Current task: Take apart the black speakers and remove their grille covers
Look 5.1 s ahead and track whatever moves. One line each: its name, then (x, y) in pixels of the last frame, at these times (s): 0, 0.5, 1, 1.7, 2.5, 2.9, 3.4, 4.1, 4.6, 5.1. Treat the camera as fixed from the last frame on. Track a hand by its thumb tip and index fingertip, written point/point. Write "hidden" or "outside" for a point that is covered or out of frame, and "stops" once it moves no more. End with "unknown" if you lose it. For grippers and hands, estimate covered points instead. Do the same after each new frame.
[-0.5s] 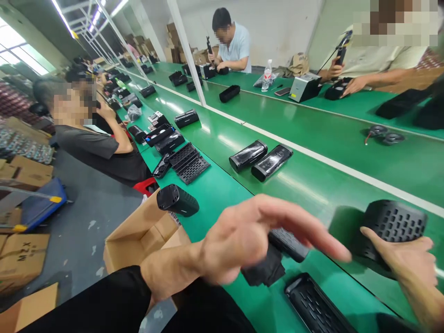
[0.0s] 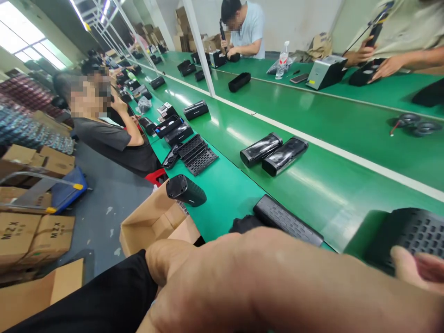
black fabric sheet: hidden (263, 245) (267, 269) (316, 329) outside outside outside outside outside outside

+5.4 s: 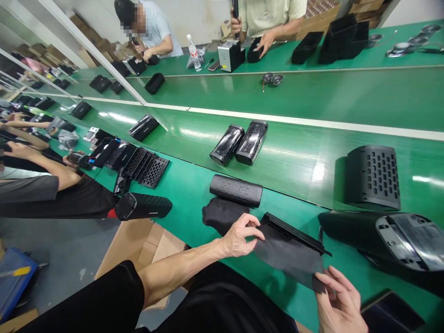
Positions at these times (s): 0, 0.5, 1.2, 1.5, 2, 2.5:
black fabric sheet: (289, 258) (288, 245) (290, 254) (284, 255) (277, 256) (272, 250)
black slotted grille cover: (293, 238) (293, 238) (291, 248) (284, 253) (277, 256) (272, 250)
left hand: (257, 240)/(264, 241) (266, 230)/(265, 229) (268, 227)/(260, 230) (262, 231)/(254, 228) (254, 232)/(252, 227) (241, 236)/(246, 218)
right hand: (316, 281)/(318, 278) (310, 253)/(315, 259) (313, 260)/(317, 262) (310, 261)/(314, 268) (305, 261)/(310, 269) (300, 257)/(308, 255)

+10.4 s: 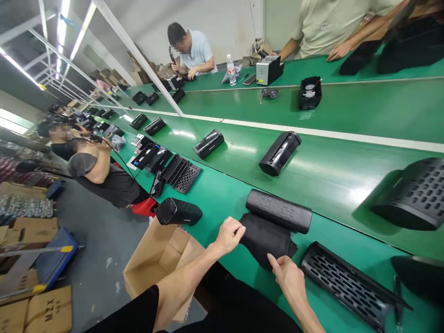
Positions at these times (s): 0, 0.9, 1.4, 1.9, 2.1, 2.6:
black fabric sheet: (265, 240) (333, 294) (343, 279) (343, 293) (343, 299) (333, 300)
black slotted grille cover: (345, 284) (345, 284) (345, 284) (345, 294) (344, 301) (333, 302)
left hand: (244, 226)/(242, 234) (300, 275)/(298, 265) (315, 259)/(309, 245) (307, 257)/(302, 249) (303, 257)/(297, 246) (292, 255)/(287, 243)
right hand: (269, 254)/(275, 267) (366, 311)/(373, 320) (380, 300)/(388, 310) (389, 320)/(394, 324) (397, 329)/(401, 331) (391, 330)/(393, 329)

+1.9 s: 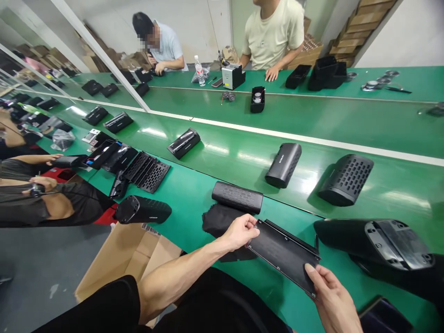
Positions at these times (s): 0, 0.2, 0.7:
black fabric sheet: (283, 254) (280, 257) (272, 259)
black slotted grille cover: (283, 254) (279, 257) (270, 259)
left hand: (258, 232)/(256, 227) (253, 231)/(250, 224) (243, 229)/(241, 222)

